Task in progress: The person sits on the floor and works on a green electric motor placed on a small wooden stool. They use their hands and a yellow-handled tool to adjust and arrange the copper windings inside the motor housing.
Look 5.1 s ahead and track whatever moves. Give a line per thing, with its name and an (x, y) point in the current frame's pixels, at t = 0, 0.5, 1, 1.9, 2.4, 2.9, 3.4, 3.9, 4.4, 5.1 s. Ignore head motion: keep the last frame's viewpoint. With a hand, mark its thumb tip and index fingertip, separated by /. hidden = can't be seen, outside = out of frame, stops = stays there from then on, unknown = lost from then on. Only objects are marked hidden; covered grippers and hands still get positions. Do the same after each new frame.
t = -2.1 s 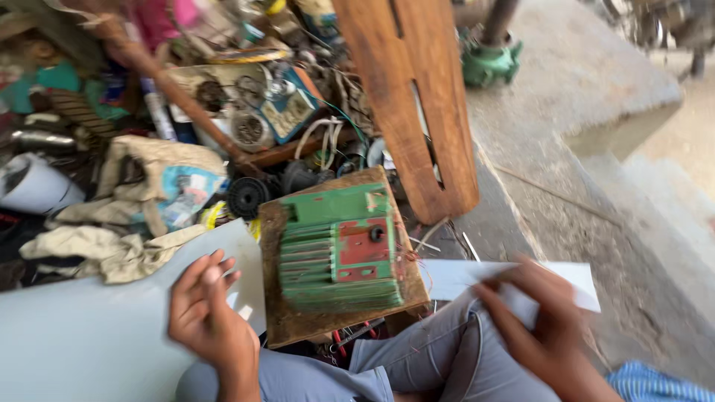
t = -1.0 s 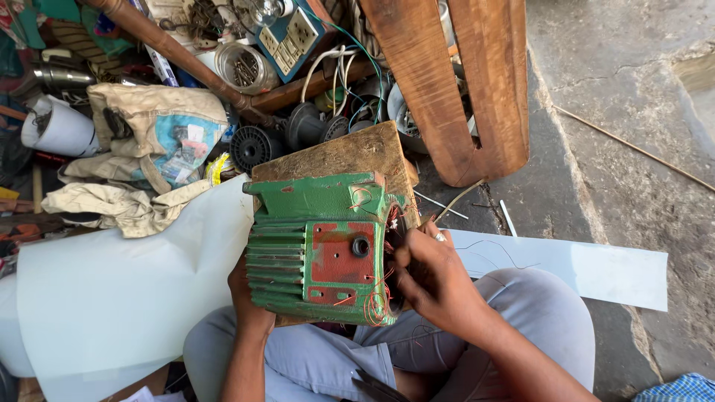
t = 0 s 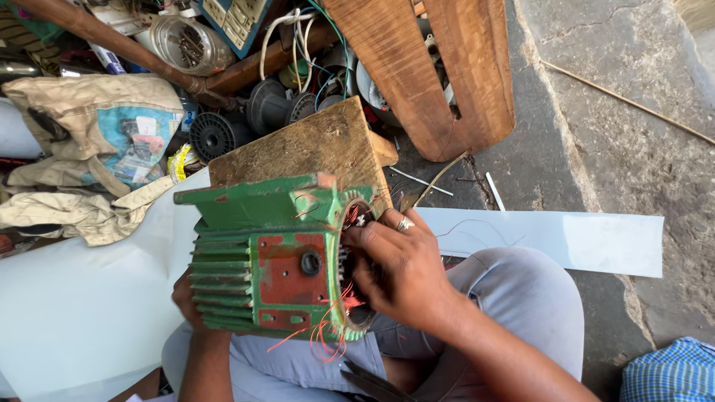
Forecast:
green electric motor housing: (277, 258) (297, 262) (346, 242) (352, 234) (358, 234) (375, 216) (370, 226) (358, 233) (360, 232) (370, 224)
left hand: (230, 270)/(226, 259) (251, 271)/(240, 246) (243, 263)/(247, 247) (265, 264)/(265, 262) (254, 273)/(260, 278) (253, 260)/(267, 262) (258, 270)/(257, 275) (256, 257)/(266, 263) (256, 273)/(259, 274) (253, 262)/(262, 257)
right hand: (363, 262)/(349, 240) (348, 287)/(340, 248) (418, 244)/(422, 214) (415, 253)/(420, 232) (432, 233)/(436, 201) (451, 223)/(456, 186) (444, 229)/(450, 208) (421, 233)/(430, 223) (436, 238)/(438, 222) (449, 224)/(451, 213)

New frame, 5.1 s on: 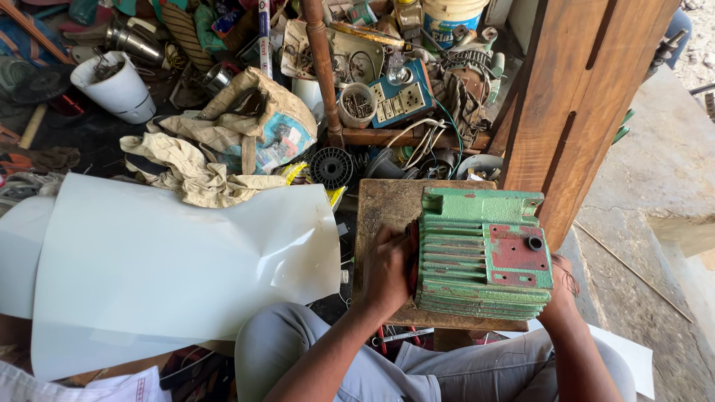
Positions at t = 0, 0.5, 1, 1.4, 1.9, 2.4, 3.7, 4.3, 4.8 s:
green electric motor housing: (481, 254) (495, 245) (498, 228) (497, 222) (500, 223) (503, 225) stops
left hand: (407, 248)/(417, 247) (417, 270)/(417, 259) (414, 265)/(415, 238) (424, 262)/(417, 239) (423, 254)/(420, 235) (421, 265)/(410, 265) (418, 240)/(422, 239) (414, 254)/(407, 246) (425, 264)/(398, 231)
right hand: (514, 279)/(517, 271) (523, 247)/(519, 226) (531, 222)/(533, 205) (536, 214)/(537, 199) (545, 222)/(547, 210) (550, 213)/(551, 203) (532, 240)/(548, 220) (556, 259)/(560, 238) (563, 251)/(557, 231)

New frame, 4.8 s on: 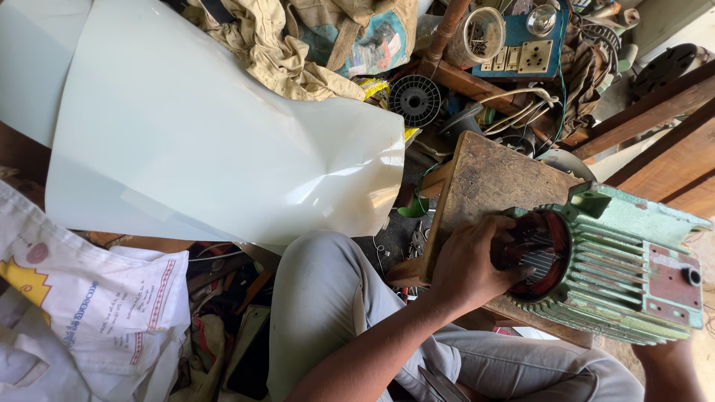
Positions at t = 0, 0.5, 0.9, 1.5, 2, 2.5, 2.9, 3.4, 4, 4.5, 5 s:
green electric motor housing: (606, 261) (604, 256) (604, 258) (602, 259) (605, 259) (600, 263) (587, 265) (549, 272) (544, 265) (514, 252) (519, 250)
left hand: (527, 273)/(509, 225) (515, 238)/(523, 231) (516, 238)/(523, 228) (517, 236)/(521, 225) (527, 224)/(522, 213) (531, 253)/(539, 245) (517, 244)/(523, 240) (529, 252)/(544, 244) (510, 245)/(510, 224) (441, 207)/(436, 193) (444, 210)/(438, 198)
right hand: (626, 295)/(631, 276) (620, 281)/(638, 254) (622, 293)/(634, 263) (628, 299)/(648, 262) (686, 292)/(660, 269) (623, 265)/(624, 244) (616, 276)/(614, 250) (569, 299)/(565, 282) (567, 312)/(586, 291) (611, 315)/(620, 300) (615, 302)/(626, 304)

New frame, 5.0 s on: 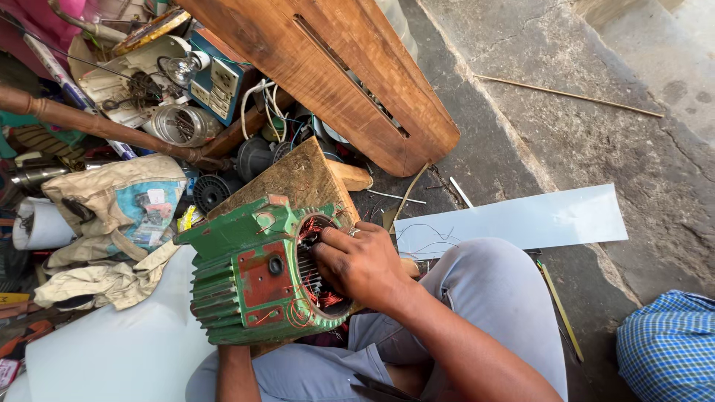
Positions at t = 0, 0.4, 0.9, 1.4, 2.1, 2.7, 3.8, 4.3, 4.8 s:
right hand: (320, 262)/(325, 257) (331, 267)/(335, 257) (329, 265)/(323, 247) (330, 272)/(323, 259) (325, 291)/(314, 270) (339, 281)/(307, 268) (343, 281)/(324, 255) (341, 275)/(308, 254) (342, 281)/(320, 252)

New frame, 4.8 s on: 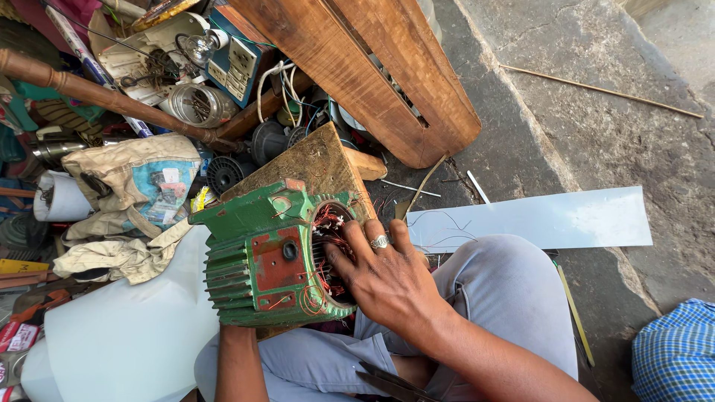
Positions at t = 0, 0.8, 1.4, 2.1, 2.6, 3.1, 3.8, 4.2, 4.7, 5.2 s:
green electric motor housing: (280, 255) (282, 255) (283, 250) (301, 245) (303, 239) (307, 242) (316, 240) (313, 238) (336, 217) (285, 257)
left hand: (257, 245)/(259, 243) (259, 245)/(261, 244) (258, 241)/(260, 241) (257, 253)/(253, 237) (259, 259)/(259, 257) (259, 261)/(258, 266) (265, 260)/(267, 253) (265, 254)/(264, 254) (303, 179)/(312, 179) (236, 209)/(238, 177)
right hand: (354, 270)/(332, 239) (344, 270)/(320, 244) (348, 264)/(322, 237) (364, 256)/(359, 236) (369, 250)/(359, 223) (368, 250)/(360, 219) (369, 259)/(356, 223) (379, 258)/(371, 231) (353, 306)/(360, 279) (317, 313)/(324, 299)

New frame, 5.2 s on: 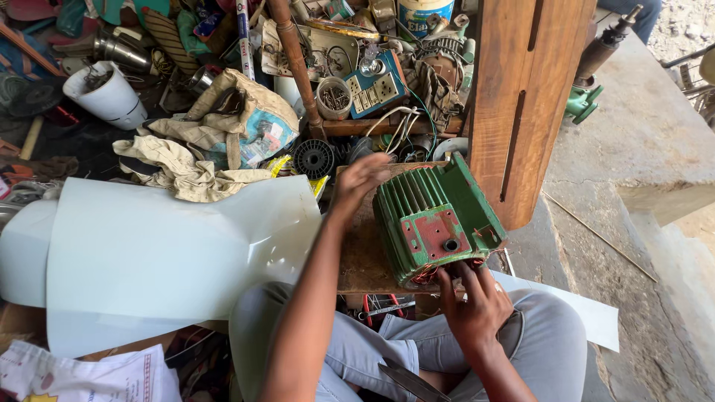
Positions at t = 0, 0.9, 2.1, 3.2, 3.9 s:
green electric motor housing: (436, 221) (431, 213) (434, 223) (443, 190) (434, 198)
left hand: (385, 173)/(383, 154) (439, 283)/(431, 259) (412, 263)/(412, 215) (414, 195)/(394, 155) (412, 199)/(394, 162)
right hand: (440, 271)/(456, 262) (441, 281)/(442, 258) (472, 282)/(470, 267) (495, 218)/(487, 206) (436, 217)/(439, 200)

